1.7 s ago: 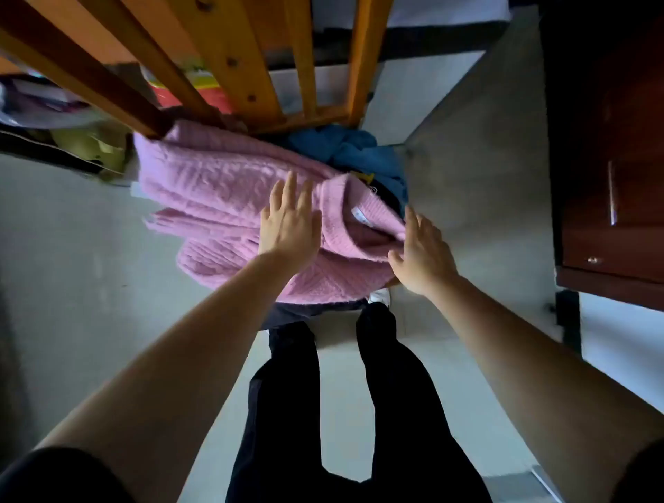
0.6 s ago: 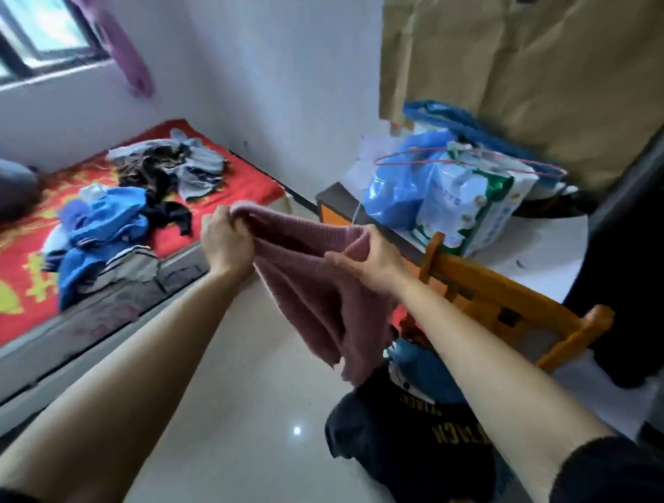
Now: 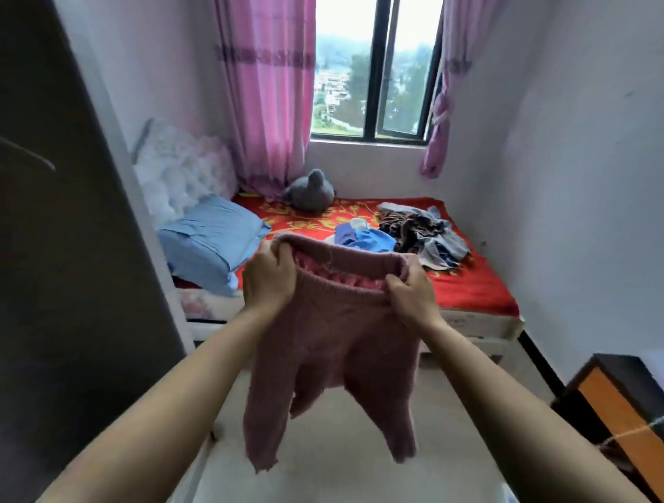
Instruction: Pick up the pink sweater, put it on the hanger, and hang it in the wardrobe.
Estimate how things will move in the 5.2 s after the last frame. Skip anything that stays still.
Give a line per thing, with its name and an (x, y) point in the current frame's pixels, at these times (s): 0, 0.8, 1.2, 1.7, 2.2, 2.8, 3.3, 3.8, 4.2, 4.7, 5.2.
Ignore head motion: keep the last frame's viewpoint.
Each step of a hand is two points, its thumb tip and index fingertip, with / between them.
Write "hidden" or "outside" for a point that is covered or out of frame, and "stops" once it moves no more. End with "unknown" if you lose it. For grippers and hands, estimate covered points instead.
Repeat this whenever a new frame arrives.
pink knit sweater: (337, 337) (45, 341) outside outside outside outside outside outside (59, 389) (65, 379) (44, 410)
blue wire hanger: hidden outside outside outside outside outside outside (74, 318) (158, 286) (138, 250) (106, 284)
left hand: (278, 238)/(277, 249) outside outside outside outside outside outside outside outside outside outside
right hand: (391, 279)/(395, 275) (58, 243)/(49, 238) outside outside outside outside outside/(31, 267) (50, 300)/(73, 303) (124, 264)/(142, 286) (109, 230)/(117, 252) (66, 258)/(75, 282)

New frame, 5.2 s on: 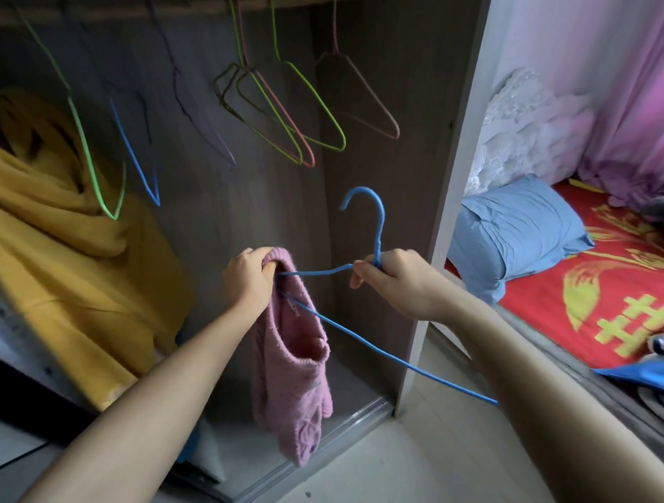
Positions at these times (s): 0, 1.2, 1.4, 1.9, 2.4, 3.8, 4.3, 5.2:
pink knit sweater: (293, 363) (286, 296) (282, 298) (269, 312) (291, 325) (328, 321) (322, 317) (357, 325)
blue wire hanger: (373, 311) (348, 266) (347, 264) (336, 229) (312, 229) (288, 226) (284, 217) (357, 228)
left hand: (267, 261)/(270, 253) (270, 142)/(272, 166) (262, 138)/(257, 175) (292, 126)/(275, 169) (283, 164)/(275, 182) (270, 186)/(262, 207) (271, 176)/(273, 196) (366, 241)/(350, 222)
right hand: (357, 260)/(352, 287) (337, 181)/(324, 217) (338, 189)/(323, 217) (382, 220)/(371, 252) (372, 290)/(373, 277) (409, 280)/(420, 259) (409, 298)/(407, 267) (393, 241)/(399, 250)

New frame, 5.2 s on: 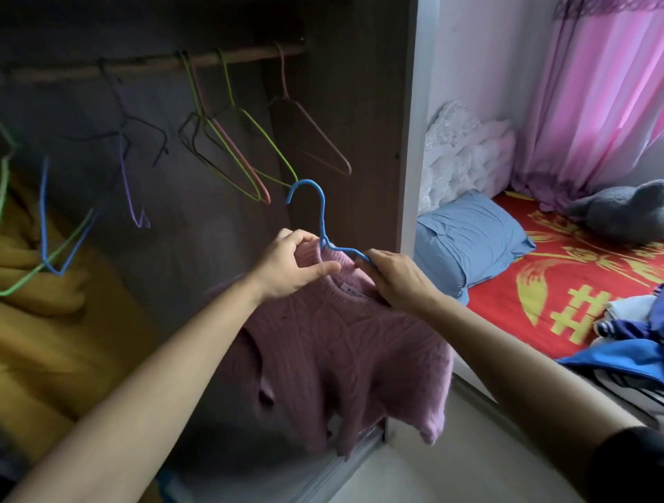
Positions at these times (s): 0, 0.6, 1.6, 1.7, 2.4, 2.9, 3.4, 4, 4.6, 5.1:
pink knit sweater: (337, 347) (342, 347) (342, 353) (340, 356) (302, 328) (377, 317) (393, 250) (347, 243) (362, 257) (321, 199)
blue wire hanger: (327, 254) (375, 265) (337, 242) (338, 239) (286, 189) (344, 182) (365, 134) (307, 125) (315, 141) (293, 66)
pale pink wire hanger: (309, 138) (309, 138) (309, 138) (309, 138) (309, 138) (309, 138) (300, 133) (264, 131) (248, 161) (227, 161)
lime green wire hanger: (257, 147) (257, 147) (257, 147) (257, 147) (257, 147) (257, 147) (257, 147) (242, 146) (223, 156) (176, 175)
left hand: (336, 265)/(319, 249) (297, 245)/(297, 235) (307, 262)/(302, 251) (308, 260)/(302, 250) (263, 208)/(260, 200) (300, 150)/(302, 149) (313, 151)/(323, 144) (279, 166)/(284, 163) (260, 183)/(260, 183) (239, 191)/(241, 182)
right hand: (361, 263)/(368, 271) (387, 267)/(398, 275) (357, 236)/(354, 235) (359, 237)/(355, 233) (347, 194)/(362, 213) (405, 190)/(422, 207) (408, 153)/(423, 175) (349, 135)/(371, 158) (349, 147)/(367, 162) (321, 83)/(320, 84)

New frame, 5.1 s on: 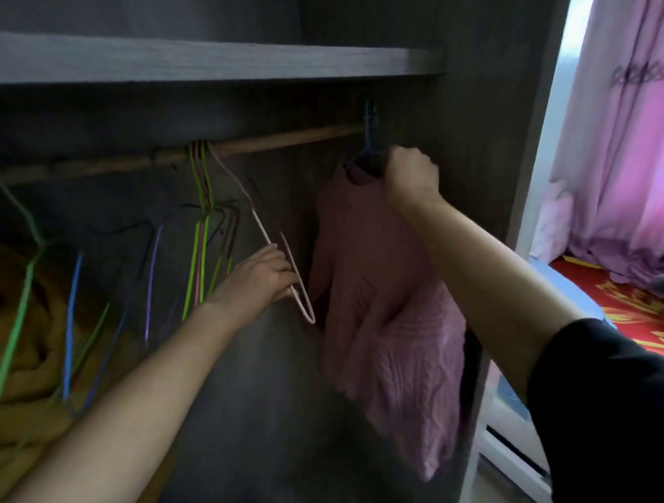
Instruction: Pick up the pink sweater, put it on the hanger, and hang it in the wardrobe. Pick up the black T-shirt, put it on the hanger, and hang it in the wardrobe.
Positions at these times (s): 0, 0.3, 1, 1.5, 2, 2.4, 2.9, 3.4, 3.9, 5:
pink knit sweater: (389, 306) (355, 301) (443, 362) stops
blue wire hanger: (368, 156) (348, 181) (356, 185) stops
pale pink wire hanger: (280, 259) (264, 262) (239, 268) stops
left hand: (290, 292)/(293, 281) (256, 303)/(279, 290) (372, 313)/(357, 275) outside unknown
right hand: (395, 170)/(391, 169) (379, 213)/(364, 179) (451, 324)/(456, 286) outside unknown

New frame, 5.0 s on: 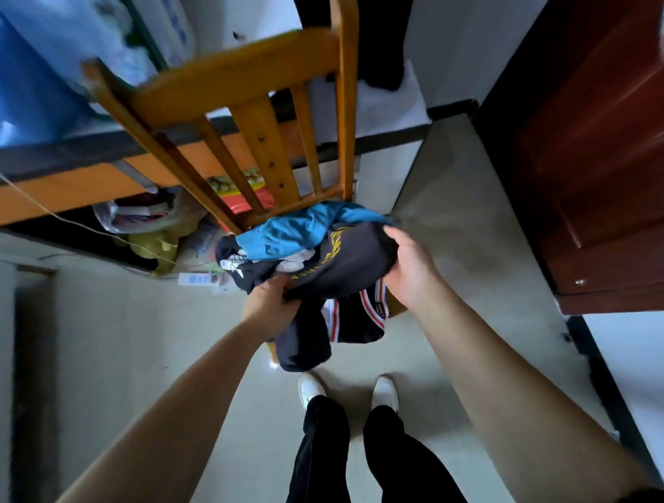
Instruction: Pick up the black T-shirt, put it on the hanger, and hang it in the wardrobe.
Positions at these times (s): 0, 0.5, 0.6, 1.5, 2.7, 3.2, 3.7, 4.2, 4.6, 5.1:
black printed shirt with blue sleeve: (311, 264) (341, 228) (350, 206) (87, 377) outside hidden hidden hidden hidden hidden
left hand: (295, 301)/(294, 289) (136, 179)/(56, 39) (144, 193)/outside outside unknown
right hand: (379, 237)/(370, 230) outside unknown

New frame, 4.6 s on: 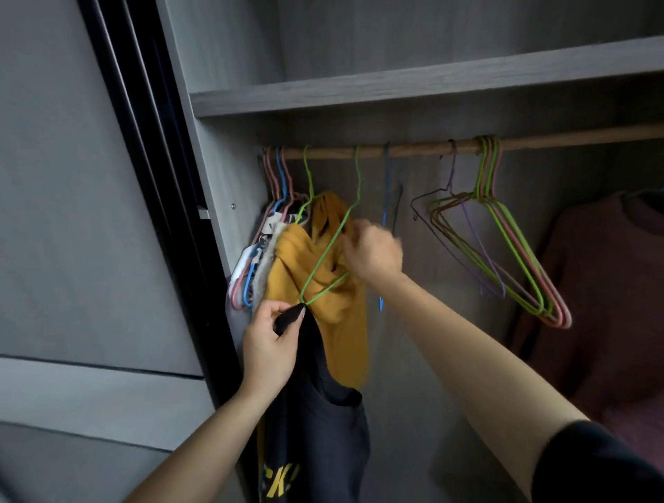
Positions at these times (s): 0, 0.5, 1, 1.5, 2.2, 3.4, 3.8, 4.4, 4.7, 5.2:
black printed shirt with blue sleeve: (316, 420) (323, 429) (334, 485) outside outside outside outside outside outside outside
blue wire hanger: (387, 244) (400, 216) (438, 405) outside outside (585, 483) (513, 436) (453, 407) (452, 408) (428, 394)
left hand: (301, 309)/(293, 314) (307, 308)/(299, 314) (329, 345)/(320, 348) (352, 422)/(350, 421) (432, 436)/(423, 421) (454, 386)/(438, 433) (403, 375)/(392, 419) (365, 372)/(353, 411) (376, 372)/(369, 410) (394, 351)/(389, 378)
right hand: (345, 235)/(356, 229) (417, 220)/(418, 209) (419, 340)/(415, 337) outside (510, 481)/outside outside/(527, 496) outside outside outside outside

